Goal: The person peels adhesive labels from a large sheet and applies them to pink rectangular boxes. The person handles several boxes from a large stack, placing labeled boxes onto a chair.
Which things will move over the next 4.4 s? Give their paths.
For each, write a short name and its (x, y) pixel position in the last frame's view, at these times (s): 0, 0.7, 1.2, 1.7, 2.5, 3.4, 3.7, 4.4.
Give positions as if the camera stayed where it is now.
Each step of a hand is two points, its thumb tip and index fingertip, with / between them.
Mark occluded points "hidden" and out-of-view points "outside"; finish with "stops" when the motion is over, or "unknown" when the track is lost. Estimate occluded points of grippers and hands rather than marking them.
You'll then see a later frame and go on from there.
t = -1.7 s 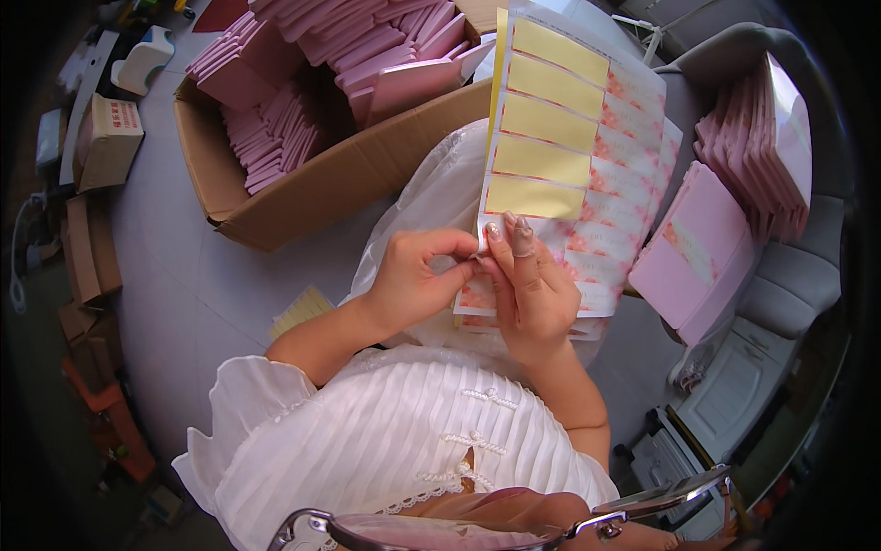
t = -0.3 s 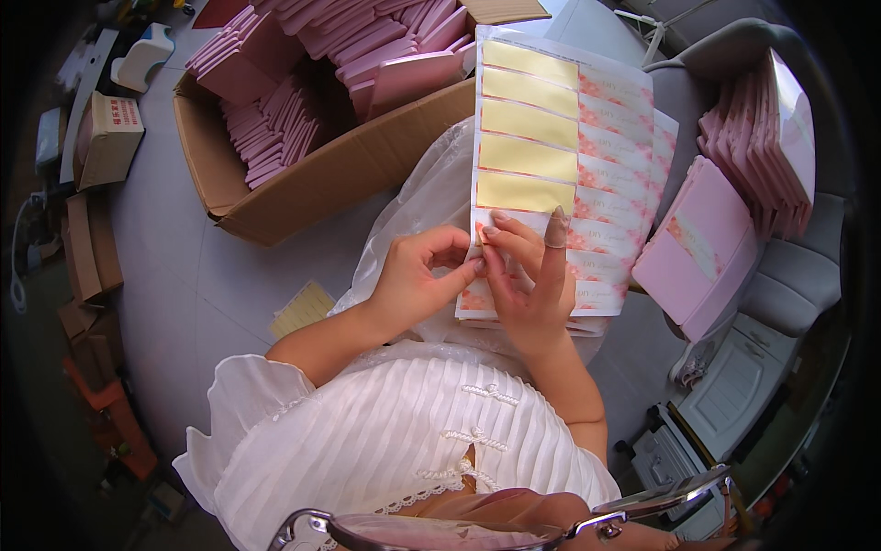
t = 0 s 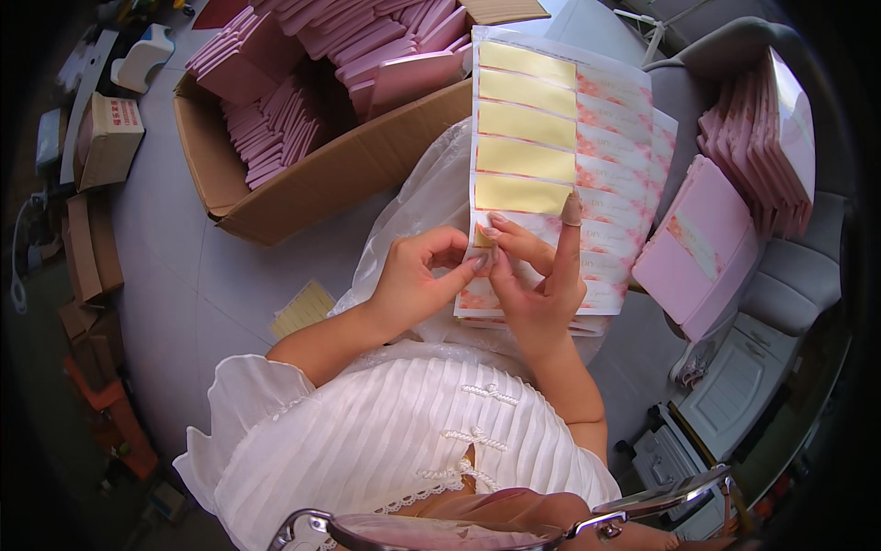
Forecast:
floral label sheet with yellow backing: (567, 176) (560, 184) (538, 188) (551, 180) stops
floral adhesive label: (529, 229) (525, 234) (666, 243) (613, 275) (723, 302) (718, 292) stops
left hand: (475, 263)/(479, 253) (470, 264)/(470, 258) (445, 254)/(433, 261) (579, 243)/(614, 263) (668, 317)/(702, 287) (664, 321)/(689, 286) (663, 320)/(693, 285) (671, 321)/(705, 284)
right hand: (497, 248)/(573, 191) (493, 246)/(556, 195) (688, 272)/(720, 259) (568, 313)/(660, 304) (727, 301)/(760, 306) unknown

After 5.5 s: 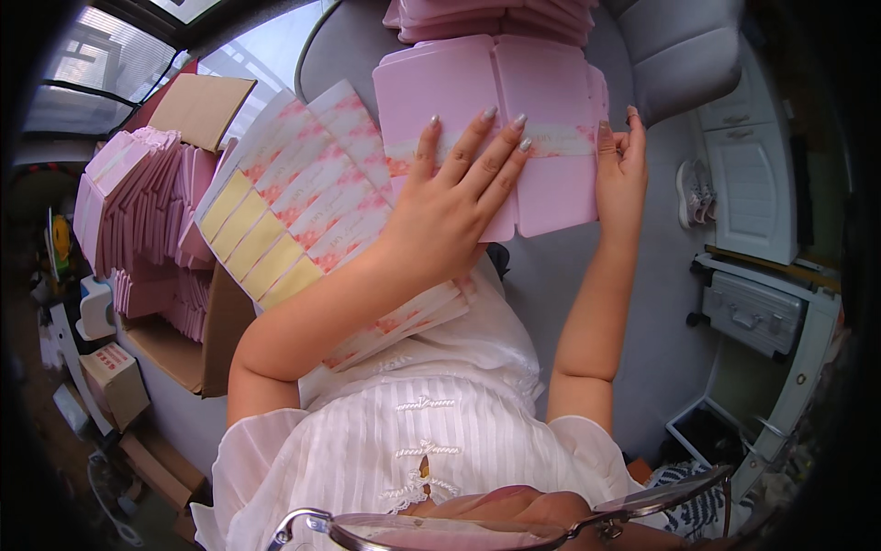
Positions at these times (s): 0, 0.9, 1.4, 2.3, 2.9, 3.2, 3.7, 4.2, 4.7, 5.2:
floral label sheet with yellow backing: (289, 231) (289, 231) (289, 231) (308, 246) (346, 221) (354, 213) (326, 190) (315, 195) (302, 201) (303, 201)
flat pink plastic box: (501, 135) (501, 138) (498, 170) outside outside stops
floral adhesive label: (557, 141) (551, 144) (561, 170) outside hidden hidden hidden hidden hidden hidden
floral adhesive label: hidden hidden hidden (327, 327) (327, 327) (327, 327) (327, 327) (327, 327) (292, 300) (300, 297)
left hand: (476, 231)/(523, 150) (477, 234)/(505, 155) (483, 258)/(488, 188) (251, 268)/(198, 249) (312, 330)/(289, 324) (327, 333)/(313, 322) (303, 308)/(295, 314) (287, 320)/(291, 313) (305, 331)/(302, 319) (307, 331)/(305, 323)
right hand: (591, 124)/(630, 107) (622, 154)/(643, 123) (627, 191)/(671, 149) unknown

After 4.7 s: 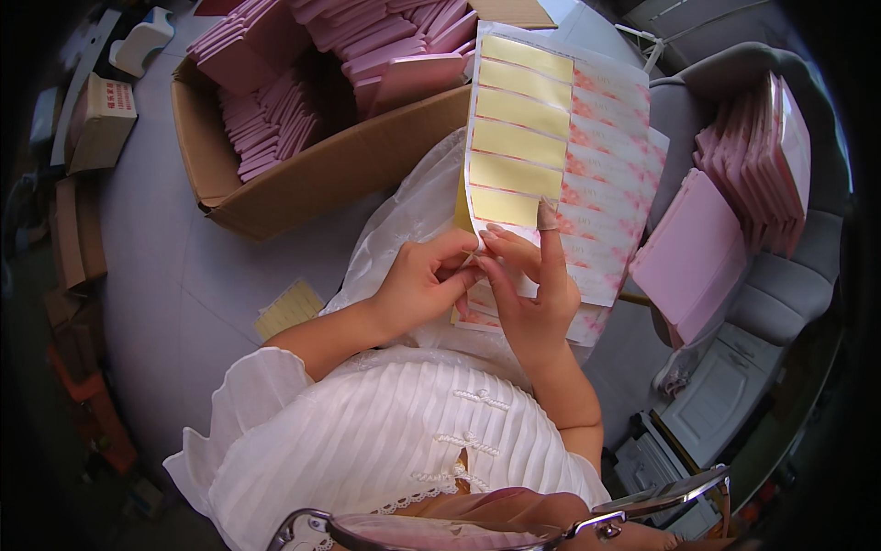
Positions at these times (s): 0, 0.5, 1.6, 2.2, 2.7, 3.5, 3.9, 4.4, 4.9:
floral label sheet with yellow backing: (562, 168) (561, 169) (538, 178) (546, 164) stops
floral adhesive label: (509, 240) (520, 245) (654, 280) (659, 307) (688, 264) (679, 245) stops
left hand: (476, 269)/(485, 258) (480, 272)/(487, 263) (455, 265)/(456, 287) (632, 309)/(635, 298) (625, 301)/(645, 255) (639, 309)/(639, 258) (639, 305)/(641, 256) (631, 318)/(644, 257) (633, 306)/(660, 244)
right hand: (487, 254)/(542, 199) (503, 267)/(570, 208) (629, 303)/(709, 317) (667, 303)/(733, 305) (701, 275)/(750, 269) (691, 251)/(746, 247) (690, 251)/(746, 246) (690, 249)/(747, 244) (697, 242)/(755, 241)

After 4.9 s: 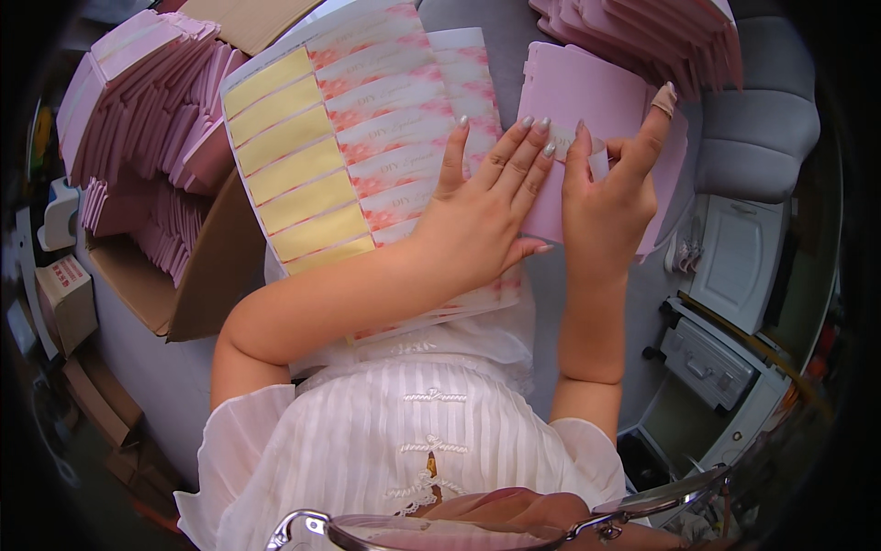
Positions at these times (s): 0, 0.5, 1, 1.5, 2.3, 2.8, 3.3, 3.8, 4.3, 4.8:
floral label sheet with yellow backing: (341, 163) (341, 163) (341, 163) (341, 163) (366, 169) (349, 177) (343, 175) (370, 162) (372, 163) (343, 176)
floral adhesive label: (567, 146) (585, 151) (583, 145) stops
floral adhesive label: hidden hidden hidden hidden (341, 317) (328, 320) (333, 321) (356, 297) (507, 214) (455, 269)
left hand: (542, 245)/(541, 157) (569, 231)/(549, 140) (606, 241)/(611, 150) (596, 220)/(626, 181) (334, 315)/(330, 312) (329, 339)/(330, 325) (334, 330)/(330, 322) (339, 336)/(340, 325) (331, 330)/(336, 326) (370, 280)/(422, 273)
right hand: (586, 131)/(666, 91) (632, 155)/(689, 131) (648, 159)/(681, 138) (650, 154)/(678, 131) (342, 320)/(319, 287) (333, 334)/(314, 301) (340, 330)/(335, 278) (373, 290)/(414, 206) (549, 227)/(553, 181) (425, 297)/(443, 275)

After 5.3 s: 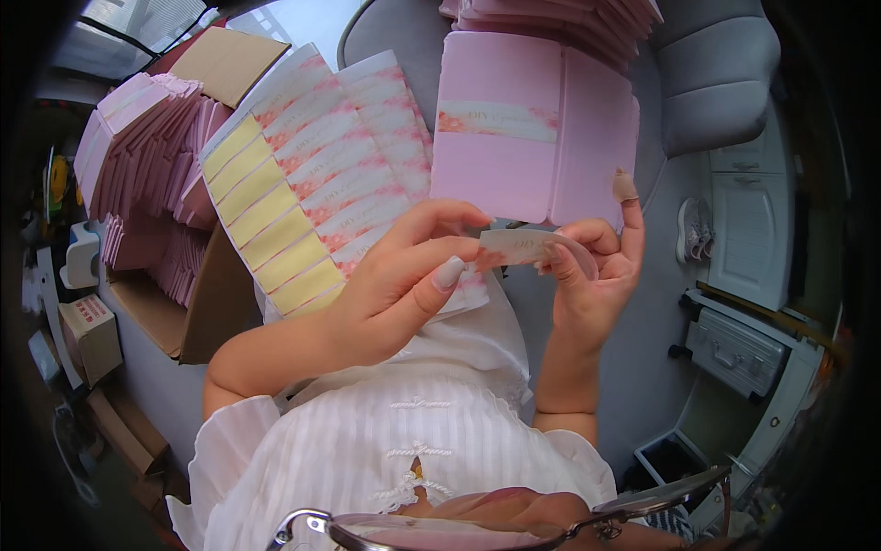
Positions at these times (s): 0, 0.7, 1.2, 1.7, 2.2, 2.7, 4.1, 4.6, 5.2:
floral label sheet with yellow backing: (293, 193) (293, 193) (293, 193) (293, 193) (293, 193) (293, 193) (293, 193) (293, 193) (349, 186)
flat pink plastic box: (537, 131) (547, 131) (548, 132) (550, 131) (552, 133) (550, 135) (498, 131) hidden outside
floral adhesive label: (537, 248) (602, 146) (600, 145) (602, 145) (601, 148) (595, 150) (543, 111) hidden hidden
left hand: (448, 279)/(493, 247) (538, 221)/(542, 158) (535, 220)/(539, 161) (547, 198)/(566, 133) (551, 212)/(564, 142) (546, 210)/(556, 142) (428, 129)/(446, 76) (233, 214)/(255, 164) (286, 266)/(286, 260)
right hand: (549, 246)/(616, 180) (607, 147)/(660, 122) (604, 146)/(658, 124) (602, 145)/(659, 125) (600, 148)/(669, 133) (584, 132)/(680, 142) (579, 224)/(601, 172) unknown

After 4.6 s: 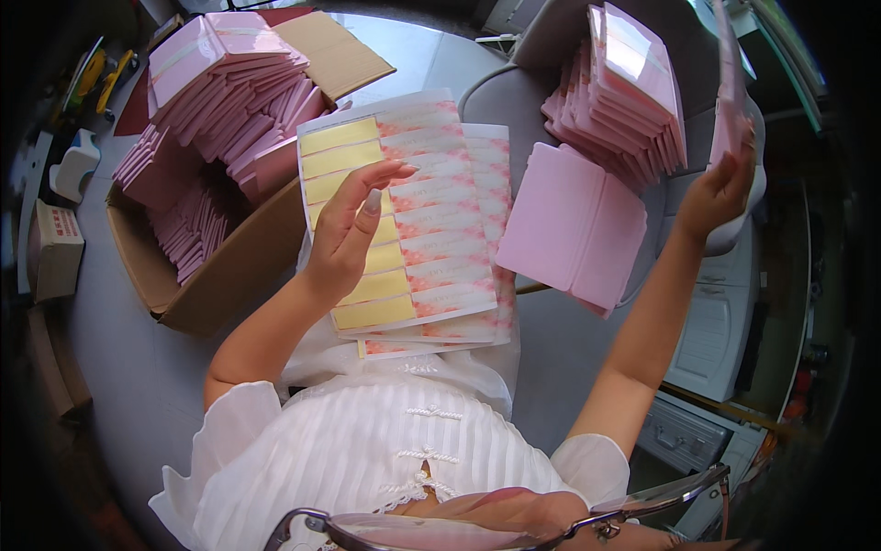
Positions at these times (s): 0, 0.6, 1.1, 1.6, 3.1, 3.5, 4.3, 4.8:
floral label sheet with yellow backing: (396, 220) (408, 216) (384, 250) (404, 251) (407, 295) (411, 291) (412, 284) (416, 263)
flat pink plastic box: (730, 90) (600, 34) stops
left hand: (376, 198)/(400, 166) (336, 265)/(332, 260) (304, 256)/(284, 272) (383, 172)/(379, 164) (442, 239)/(458, 224) (445, 237)/(456, 216) (433, 224)/(454, 216) (419, 171)/(432, 165)
right hand: (726, 155)/(741, 138) (505, 209)/(514, 154) (451, 175)/(479, 139) (496, 191)/(531, 148) (456, 250)/(563, 180) (461, 252)/(564, 182) (457, 259)/(576, 195) (459, 235)/(557, 187)

